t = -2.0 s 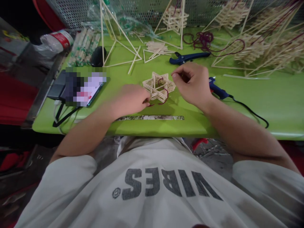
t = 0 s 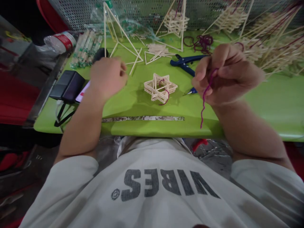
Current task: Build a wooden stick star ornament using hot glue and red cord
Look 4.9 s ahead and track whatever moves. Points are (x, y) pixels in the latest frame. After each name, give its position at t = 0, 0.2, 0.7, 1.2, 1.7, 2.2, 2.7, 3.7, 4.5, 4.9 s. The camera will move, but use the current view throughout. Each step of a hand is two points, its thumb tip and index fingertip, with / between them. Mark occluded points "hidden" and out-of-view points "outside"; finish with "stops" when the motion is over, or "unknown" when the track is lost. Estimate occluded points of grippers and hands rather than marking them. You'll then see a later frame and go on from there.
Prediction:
small wooden stick triangle: (161, 86) (164, 87) (164, 87) (167, 66) (169, 75) (168, 76) (171, 77) (169, 79) (167, 77) (160, 75)
piece of red cord: (205, 96) (192, 89) (196, 95) (178, 96) (164, 102) (163, 100) (167, 94) stops
piece of red cord: (124, 86) (116, 83) stops
left hand: (127, 75)/(127, 75) (159, 91)/(162, 83) (157, 91)/(154, 96) (165, 80)/(161, 82) (169, 89)/(164, 86) (167, 86)/(161, 83) (169, 85)/(168, 84) (170, 88)/(166, 80) (172, 90)/(162, 91) (169, 85)/(161, 89)
right hand: (217, 66)/(220, 72) (208, 71)/(212, 72) (199, 81)/(206, 79) (176, 88)/(182, 84) (160, 98)/(169, 93) (158, 98)/(163, 100) (161, 89)/(163, 92) (165, 90)/(166, 93) (164, 89)/(167, 91) (166, 89)/(174, 85)

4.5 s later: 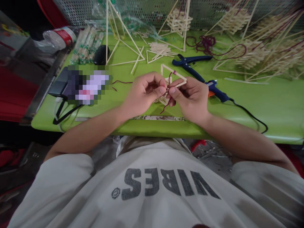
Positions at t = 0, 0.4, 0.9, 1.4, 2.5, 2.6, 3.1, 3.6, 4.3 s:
small wooden stick triangle: (173, 76) (165, 74) (166, 78) (166, 79) (163, 80) (162, 80) (160, 79) (161, 77) (158, 75)
left hand: (175, 90)/(164, 91) (172, 85)/(163, 88) (174, 92)/(166, 93) (176, 94)/(168, 95) (175, 97)/(172, 95) (177, 96)/(172, 95) (173, 92)/(167, 95) (163, 90)/(172, 94) (164, 91)/(167, 91)
right hand: (168, 88)/(170, 91) (169, 89)/(177, 84) (166, 94)/(160, 90) (173, 92)/(170, 94) (177, 89)/(175, 89) (177, 89)/(175, 89) (171, 83)/(176, 89) (167, 84)/(173, 90) (167, 88)/(171, 93)

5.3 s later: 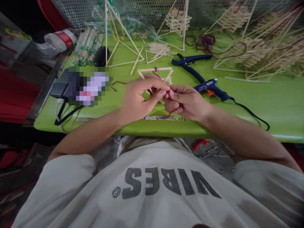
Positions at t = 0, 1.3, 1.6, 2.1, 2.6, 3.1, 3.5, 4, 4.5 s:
small wooden stick triangle: (156, 74) (152, 74) (153, 74) (153, 73) (154, 76) (157, 81) (157, 79) (156, 77) (154, 78)
piece of red cord: (169, 96) (168, 92) (168, 96) (168, 94) (166, 91) (168, 93) (165, 93) (164, 89) (166, 89)
left hand: (168, 92)/(170, 91) (168, 91)/(166, 89) (167, 93)/(168, 90) (168, 92)/(164, 90) (169, 95)/(163, 94) (168, 93)/(164, 97) (169, 94)/(158, 97) (167, 91)/(152, 98) (166, 89)/(157, 92)
right hand: (166, 90)/(168, 98) (165, 93)/(164, 93) (169, 93)/(169, 99) (166, 95)/(168, 99) (163, 98)/(168, 101) (166, 103)/(171, 103) (168, 95)/(171, 102) (161, 95)/(167, 97) (165, 88)/(168, 93)

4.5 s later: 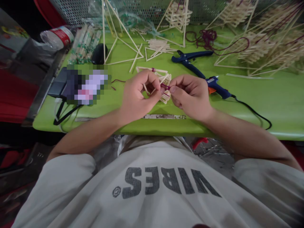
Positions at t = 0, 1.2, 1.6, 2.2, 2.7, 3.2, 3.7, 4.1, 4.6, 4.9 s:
small wooden stick triangle: (153, 75) (158, 78) (159, 78) (157, 76) (162, 80) (161, 76) (159, 75) (162, 77) stops
left hand: (166, 87)/(156, 90) (163, 88)/(167, 89) (160, 91)/(165, 93) (163, 85)/(162, 89) (165, 90)/(165, 96) (165, 87)/(163, 90) (164, 89)/(161, 90) (166, 89)/(164, 92) stops
right hand: (165, 86)/(168, 92) (165, 94)/(168, 96) (161, 95)/(169, 98) (167, 85)/(173, 92) (167, 80)/(177, 87) (167, 82)/(178, 92) (172, 82)/(176, 90) (163, 91)/(169, 94) (162, 93)/(169, 97) (161, 93)/(169, 96)

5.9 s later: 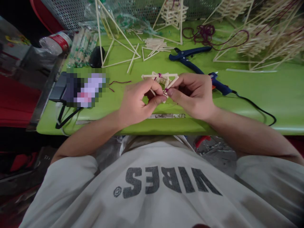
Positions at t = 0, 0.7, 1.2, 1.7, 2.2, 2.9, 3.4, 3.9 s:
right hand: (160, 94)/(169, 96) (158, 92)/(165, 93) (158, 92)/(169, 92) (157, 88)/(167, 93) (164, 89)/(167, 88) (161, 87)/(169, 93) (157, 90)/(169, 88) (166, 92)/(167, 93)

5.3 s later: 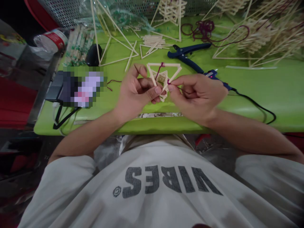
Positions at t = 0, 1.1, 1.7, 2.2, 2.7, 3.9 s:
small wooden stick triangle: (163, 75) (161, 78) (160, 78) (150, 64) (161, 78) (161, 67)
piece of red cord: (169, 84) (166, 88) (166, 87) (158, 79) (166, 92) (163, 89)
left hand: (162, 89)/(146, 80) (170, 92)/(160, 93) (169, 91)/(160, 97) (160, 75)/(153, 89) (171, 91)/(160, 98) (162, 76)/(155, 93)
right hand: (168, 86)/(168, 89) (164, 90)/(165, 90) (163, 86)/(165, 88) (155, 91)/(162, 97) (172, 75)/(174, 90) (213, 86)/(222, 88)

